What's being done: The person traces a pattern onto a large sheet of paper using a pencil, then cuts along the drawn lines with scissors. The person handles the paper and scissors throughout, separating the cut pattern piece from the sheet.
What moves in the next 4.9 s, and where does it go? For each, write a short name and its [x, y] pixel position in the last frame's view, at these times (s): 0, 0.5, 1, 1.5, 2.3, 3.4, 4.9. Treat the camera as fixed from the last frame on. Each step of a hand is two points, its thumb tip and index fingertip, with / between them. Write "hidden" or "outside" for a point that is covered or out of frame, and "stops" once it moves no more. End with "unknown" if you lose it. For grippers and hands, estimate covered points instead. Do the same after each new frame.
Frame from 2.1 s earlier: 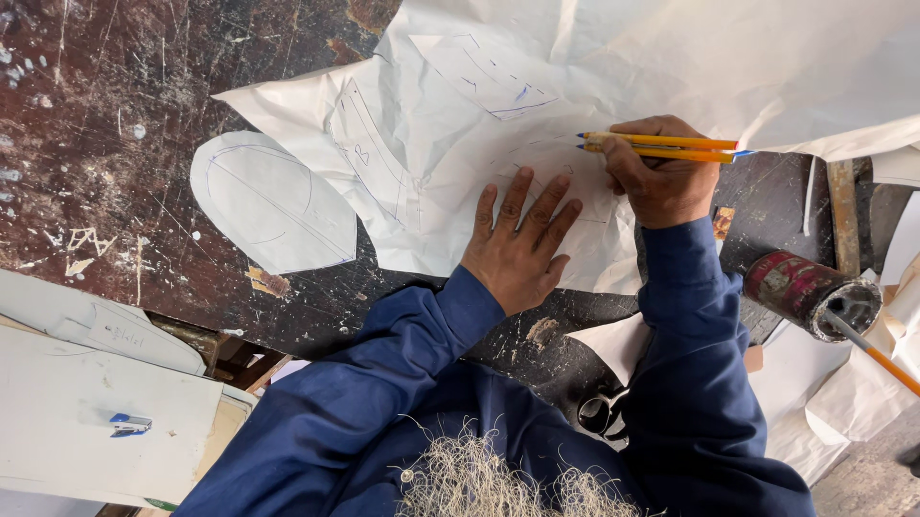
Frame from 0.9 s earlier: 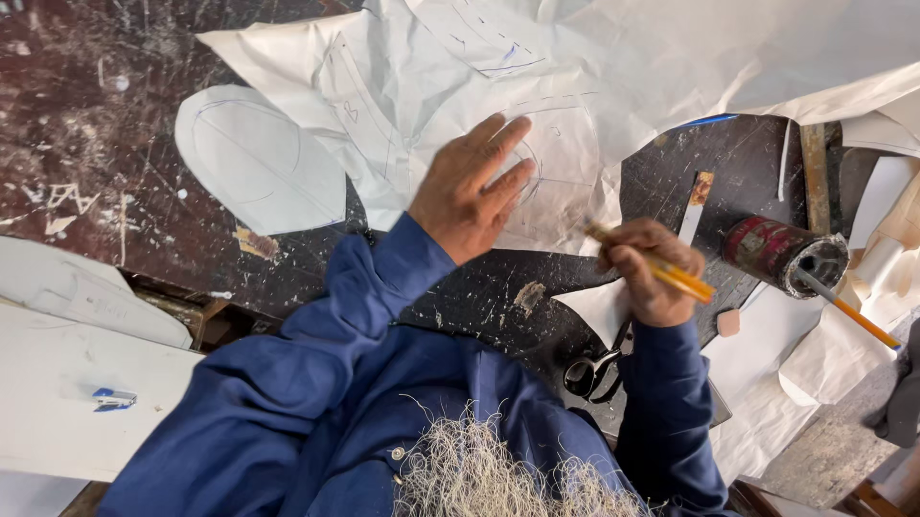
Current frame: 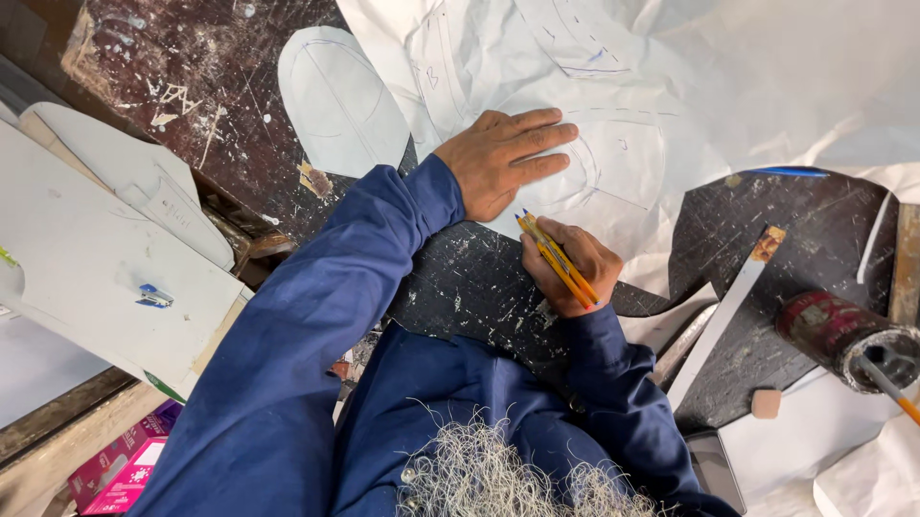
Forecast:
two yellow pencils taped together: [558, 261] [560, 262] [575, 272] [599, 286] [627, 296] [646, 303] [679, 236]
large black-handled scissors: [587, 406] [587, 406] [587, 406] [587, 406] [587, 406] [587, 406] [487, 366]
large crumpled paper sheet: [618, 93] [619, 101] [617, 98] [621, 98] [619, 110] [627, 120] [580, 35]
left hand: [510, 173]/[561, 160] [514, 178]/[561, 161] [516, 180]/[559, 160] [515, 179]/[559, 159] [518, 182]/[561, 161] [515, 184]/[562, 161] [476, 224]/[561, 203]
right hand: [525, 238]/[543, 221] [525, 240]/[542, 221] [536, 247]/[553, 233] [556, 262]/[573, 247] [579, 272]/[595, 258] [598, 283]/[614, 267] [470, 387]/[441, 394]

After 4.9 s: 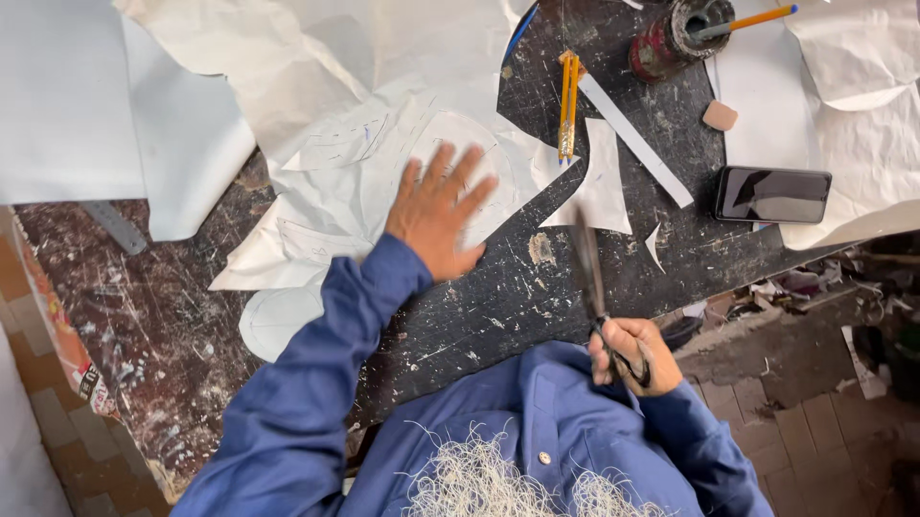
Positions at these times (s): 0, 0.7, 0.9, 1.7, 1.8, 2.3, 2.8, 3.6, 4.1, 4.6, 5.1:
large black-handled scissors: [598, 304] [519, 260] [517, 268] [506, 237] [506, 237] [515, 235] [527, 207] [540, 169] [547, 137] [540, 112] [521, 98]
large crumpled paper sheet: [381, 108] [368, 98] [362, 103] [364, 102] [365, 101] [364, 98] [369, 93] [373, 91] [376, 88] [381, 89] [383, 91]
left hand: [471, 246]/[488, 175] [435, 282]/[444, 222] [464, 209]/[475, 151] [485, 178]/[493, 136] [485, 178]/[493, 136] [486, 179]/[491, 136] [487, 175]/[480, 126] [502, 179]/[454, 122] [508, 181]/[457, 125] stops
right hand: [602, 324]/[597, 352] [538, 286]/[513, 316] [550, 304]/[518, 329] [508, 273]/[501, 305] [505, 275]/[502, 306] [519, 276]/[521, 309] [528, 250]/[541, 283] [552, 210]/[578, 243] [557, 177]/[592, 206] [554, 158]/[601, 178] [542, 149]/[594, 156]

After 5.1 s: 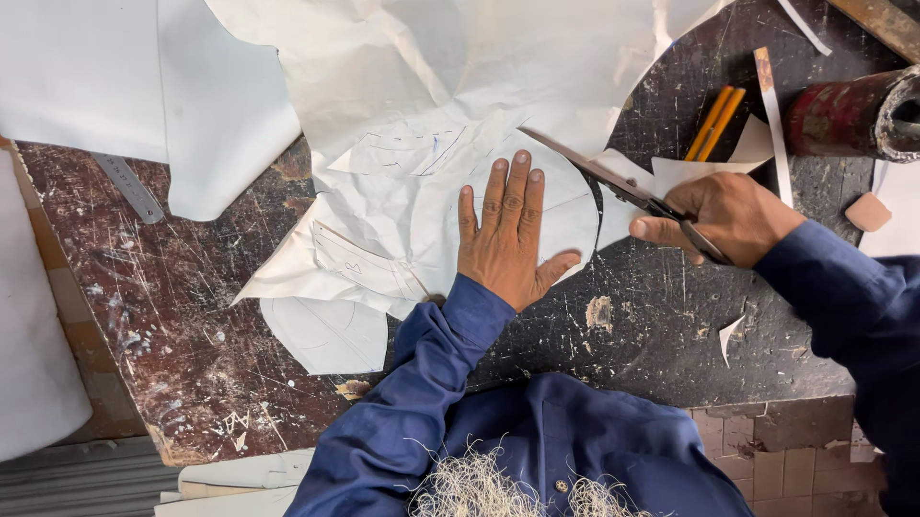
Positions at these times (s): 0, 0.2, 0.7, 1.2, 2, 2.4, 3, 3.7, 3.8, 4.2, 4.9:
large black-handled scissors: [630, 192] [623, 184] [719, 281] [694, 273] [680, 273] [690, 270] [687, 276] [679, 280] [679, 281] [651, 289] [703, 367]
large crumpled paper sheet: [453, 112] [454, 111] [473, 174] [497, 205] [501, 204] [502, 211] [502, 215] [501, 214] [500, 215] [502, 214] [513, 183]
left hand: [579, 255]/[533, 173] [578, 255]/[534, 173] [526, 330]/[514, 305] [582, 315]/[578, 312] [584, 314]/[581, 313] [582, 314]/[581, 312] [581, 316]/[581, 317] [567, 316]/[563, 313] [567, 315]/[564, 313] [569, 317]/[566, 316] [549, 333]/[540, 331]
right hand: [629, 234]/[686, 250] [619, 232]/[683, 245] [751, 302]/[764, 319] [721, 290]/[761, 286] [705, 299]/[759, 283] [721, 289]/[759, 281] [705, 305]/[754, 295] [690, 311]/[735, 298] [690, 314]/[736, 301] [668, 320]/[718, 310] [711, 400]/[762, 409]

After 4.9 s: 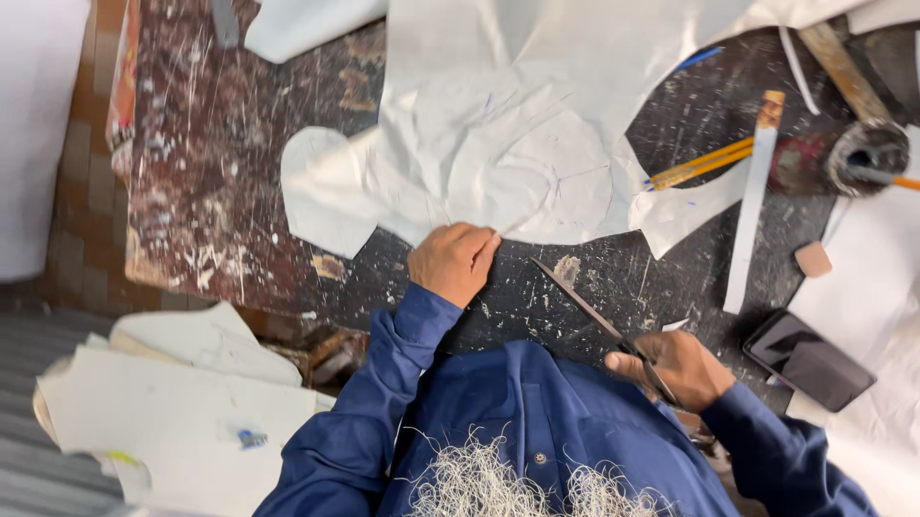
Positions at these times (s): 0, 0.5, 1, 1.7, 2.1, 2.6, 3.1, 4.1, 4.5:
large black-handled scissors: [615, 335] [531, 361] [506, 340] [500, 339] [497, 337] [502, 335] [512, 329] [573, 310] [616, 295]
large crumpled paper sheet: [510, 93] [475, 112] [470, 131] [462, 137] [461, 132] [457, 119] [463, 112] [485, 106] [494, 131]
left hand: [495, 240]/[489, 237] [502, 271]/[486, 271] [518, 278]/[516, 277] [515, 279]/[512, 278] [512, 278]/[508, 278] [497, 286]/[501, 276] [505, 191]/[544, 172] [515, 190]/[558, 172] [518, 242]/[519, 209]
right hand: [611, 361]/[652, 386] [523, 384]/[508, 408] [482, 359]/[465, 379] [478, 358]/[460, 381] [476, 354]/[458, 378] [485, 343]/[468, 368] [501, 336]/[484, 363] [575, 334]/[570, 373] [629, 316]/[641, 357]

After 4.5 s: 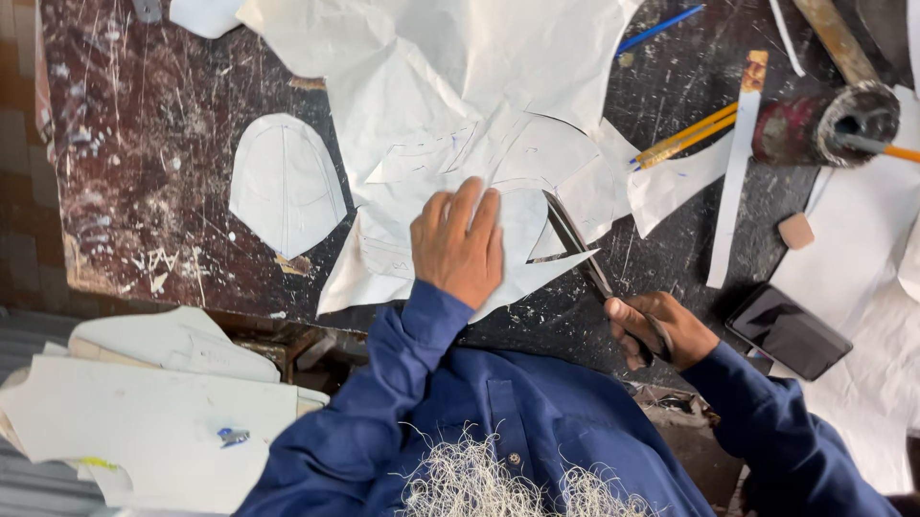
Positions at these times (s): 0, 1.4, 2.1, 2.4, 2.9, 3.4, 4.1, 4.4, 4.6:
large black-handled scissors: [598, 279] [654, 184] [643, 181] [632, 173] [609, 167] [610, 304] [516, 353] [494, 322] [498, 323]
large crumpled paper sheet: [460, 108] [475, 159] [469, 169] [471, 173] [475, 183] [444, 146] [444, 134] [440, 138] [426, 140]
left hand: [493, 229]/[491, 193] [494, 251]/[465, 199] [491, 256]/[463, 203] [488, 260]/[459, 204] [488, 260]/[452, 208] [520, 322]/[467, 250] [424, 299]/[439, 293] [422, 302]/[439, 295] [430, 329]/[447, 319]
right hand: [611, 301]/[624, 341] [690, 216]/[733, 195] [681, 214]/[710, 192] [649, 210]/[676, 180] [633, 218]/[671, 185] [622, 336]/[669, 352] [513, 385]/[506, 412] [486, 351]/[476, 375] [495, 348]/[482, 372]

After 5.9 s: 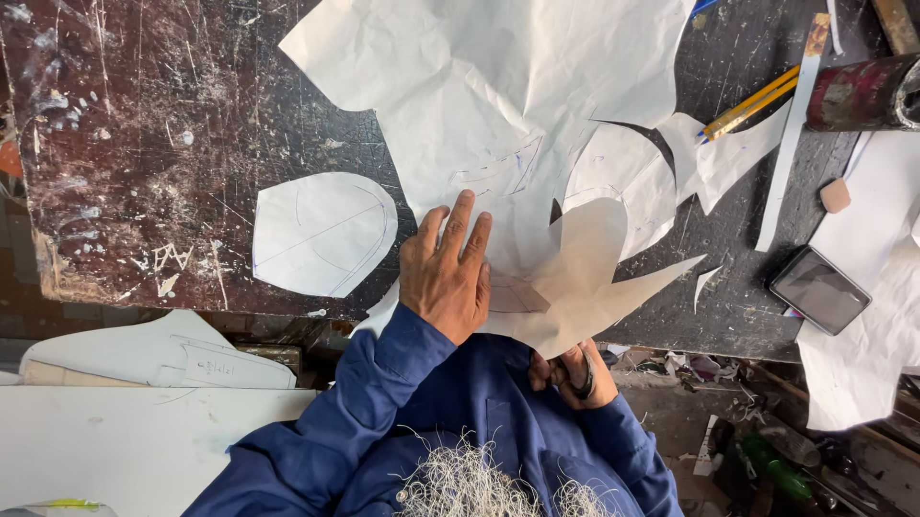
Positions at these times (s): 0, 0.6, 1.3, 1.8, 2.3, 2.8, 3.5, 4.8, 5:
large black-handled scissors: [572, 362] [562, 363] [547, 365] [526, 353] [526, 339] [512, 305] [512, 264] [521, 210] [528, 235]
large crumpled paper sheet: [503, 115] [496, 113] [490, 121] [489, 116] [480, 109] [474, 99] [475, 64] [474, 47] [496, 28]
left hand: [480, 269]/[484, 217] [485, 272]/[481, 218] [482, 272]/[477, 216] [473, 268]/[467, 209] [467, 266]/[458, 204] [460, 264]/[455, 200] [426, 268]/[451, 204] [411, 250]/[430, 245] [427, 260]/[441, 250]
right hand: [566, 338]/[543, 357] [553, 330]/[533, 340] [537, 331]/[525, 346] [530, 330]/[508, 347] [529, 309]/[502, 333] [529, 281]/[497, 312] [520, 256]/[487, 285] [512, 227]/[482, 258] [528, 252]/[502, 286]

